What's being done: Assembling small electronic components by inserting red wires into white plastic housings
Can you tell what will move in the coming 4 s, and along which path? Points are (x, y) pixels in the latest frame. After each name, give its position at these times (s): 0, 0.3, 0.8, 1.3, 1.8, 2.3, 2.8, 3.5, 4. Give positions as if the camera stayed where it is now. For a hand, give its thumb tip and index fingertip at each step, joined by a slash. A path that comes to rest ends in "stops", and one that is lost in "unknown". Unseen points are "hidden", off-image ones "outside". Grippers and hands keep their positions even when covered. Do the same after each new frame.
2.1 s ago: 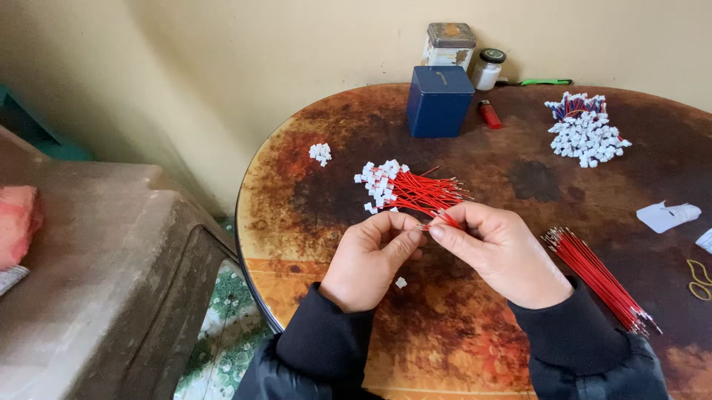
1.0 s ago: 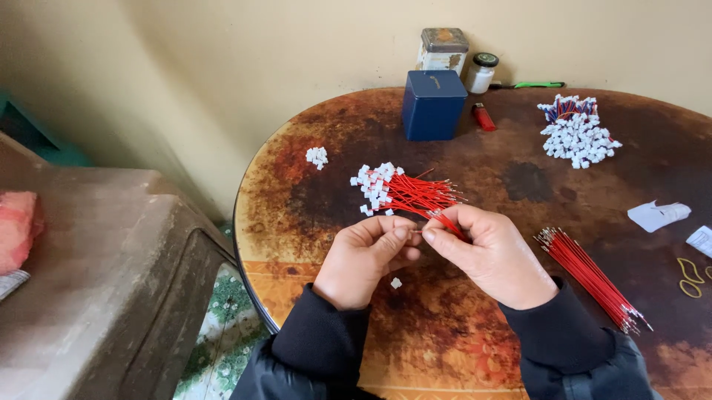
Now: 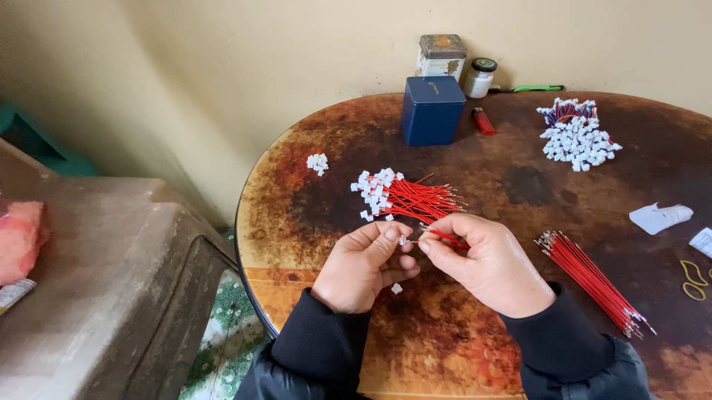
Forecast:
small bunch of red wires: (445, 236) (443, 236) (441, 241) (433, 245) (444, 232) (438, 241) (410, 221) (423, 247) (450, 251)
white plastic housing: (403, 240) (405, 241) (406, 243) (410, 244) (415, 235) (401, 256) hidden hidden hidden
red wire: (414, 241) (415, 242) (415, 246) (420, 241) (424, 237) (419, 256) hidden hidden hidden
left hand: (396, 228)/(410, 232) (398, 229)/(411, 232) (402, 232)/(412, 238) (403, 234)/(411, 239) (384, 230)/(386, 214) (407, 289)/(399, 278) (396, 232)/(398, 229) (413, 252)/(417, 249) (406, 254)/(412, 247)
right hand: (425, 246)/(423, 244) (425, 246)/(425, 243) (426, 246)/(427, 248) (420, 245)/(421, 246) (431, 235)/(428, 231) (428, 238)/(420, 238) (419, 227)/(411, 228) (425, 255)/(423, 259) (425, 254)/(427, 255)

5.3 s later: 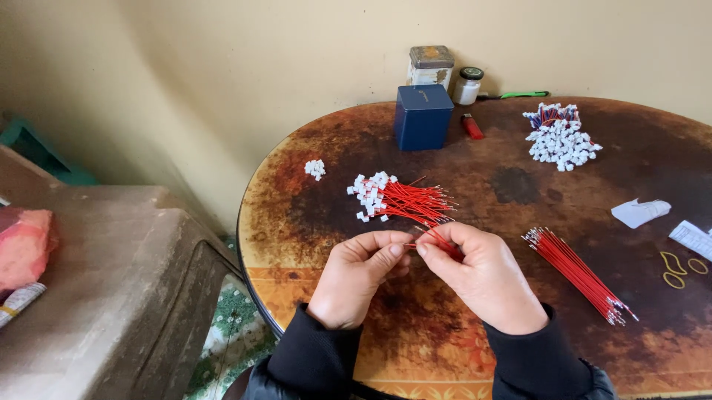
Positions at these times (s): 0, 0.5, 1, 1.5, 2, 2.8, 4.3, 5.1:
red wire: (411, 246) (415, 249) (415, 249) (415, 251) (418, 255) (423, 262) stops
left hand: (402, 249)/(409, 240) (398, 249)/(404, 233) (398, 249)/(405, 240) (400, 249)/(407, 240) (405, 244)/(412, 240) (374, 277)/(369, 259) (402, 255)/(407, 254) (408, 263)/(408, 251)
right hand: (422, 248)/(420, 254) (427, 250)/(425, 250) (426, 252)/(427, 251) (425, 253)/(429, 257) (421, 252)/(418, 247) (441, 235)/(438, 229) (422, 255)/(418, 250) (421, 261)/(420, 257)

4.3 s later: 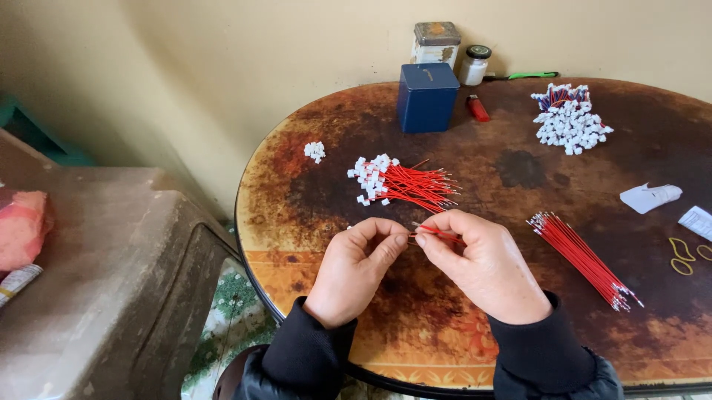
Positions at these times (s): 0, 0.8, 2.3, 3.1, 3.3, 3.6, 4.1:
small bunch of red wires: (441, 234) (439, 233) (437, 236) (431, 239) (428, 239) (429, 229) (421, 227)
red wire: (413, 234) (412, 240) (412, 243) (416, 238) (417, 237) (419, 235) (420, 255)
left hand: (403, 237)/(408, 236) (409, 245)/(410, 234) (398, 240)/(404, 231) (401, 243)/(404, 232) (403, 241)/(406, 231) (386, 247)/(387, 231) (394, 239)/(397, 230)
right hand: (424, 237)/(419, 232) (423, 243)/(422, 239) (422, 244)/(422, 244) (419, 244)/(420, 249) (419, 242)/(418, 248) (429, 237)/(422, 233) (429, 229)/(420, 232)

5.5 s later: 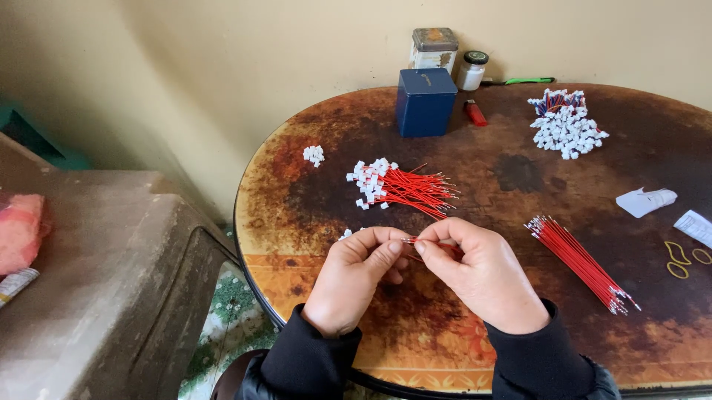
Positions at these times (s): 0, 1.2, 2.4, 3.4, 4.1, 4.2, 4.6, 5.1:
red wire: (408, 241) (410, 244) hidden (415, 258) (415, 258) (415, 258) (415, 258) hidden
red wire: hidden hidden hidden (419, 218) (412, 237) stops
left hand: (400, 245)/(409, 244) (398, 247)/(403, 235) (408, 248)/(409, 243) (366, 245)/(367, 238) (364, 236)/(371, 230) (359, 243)/(372, 235) (365, 227)/(369, 226) (403, 252)/(402, 235)
right hand: (420, 248)/(418, 251) (419, 248)/(421, 255) (417, 253)/(423, 266) (429, 234)/(423, 223) (420, 242)/(414, 243) (422, 243)/(415, 243) (421, 242)/(416, 243) (421, 247)/(417, 249)

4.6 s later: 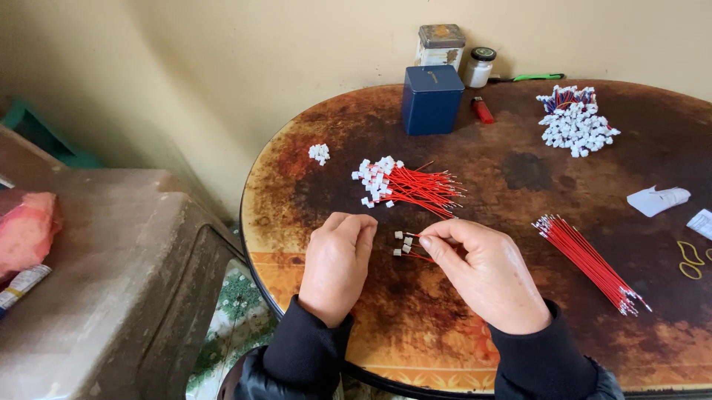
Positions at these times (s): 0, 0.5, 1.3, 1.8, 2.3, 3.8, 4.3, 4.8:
white plastic housing: hidden (396, 242) (406, 240) (408, 242) (408, 241) (410, 246) (410, 239) (409, 237)
red wire: (416, 236) (415, 240) (416, 239) (417, 241) (415, 243) hidden (418, 242) (451, 247)
left hand: (370, 226)/(374, 224) (408, 251)/(407, 233) (396, 240)/(402, 229) (399, 247)/(404, 228) (396, 245)/(398, 231) (404, 246)/(403, 235) (368, 226)/(367, 205) (380, 258)/(378, 230)
right hand: (427, 241)/(421, 242) (426, 245)/(422, 247) (428, 243)/(425, 248) (425, 243)/(422, 248) (421, 248)/(420, 252) (420, 248)/(420, 253) (425, 244)/(423, 243) (505, 233)/(506, 227)

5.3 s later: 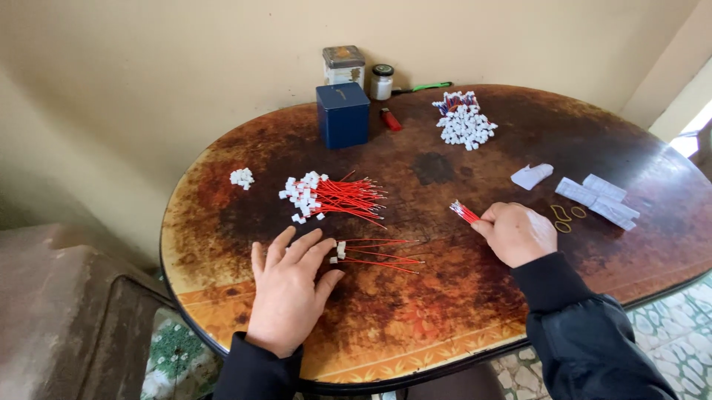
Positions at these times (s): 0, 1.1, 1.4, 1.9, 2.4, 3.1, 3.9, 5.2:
large bundle of red wires: (472, 217) (496, 229) (534, 240) (484, 232) stops
small bunch of red wires: hidden hidden hidden (506, 177) (449, 236) (361, 244) (366, 239) (365, 240)
left hand: (340, 272)/(332, 242) (460, 274)/(463, 249) (508, 272)/(491, 227) (515, 267)/(483, 230) (452, 199)/(439, 175) (308, 261)/(304, 251) (338, 254)/(342, 248) (326, 251)/(330, 247)
right hand: (475, 223)/(486, 228) (484, 212)/(483, 211) (490, 214)/(481, 207) (516, 188)/(505, 187) (450, 244)/(431, 236) (355, 250)/(356, 247) (357, 250)/(354, 252) (350, 248)/(348, 254)

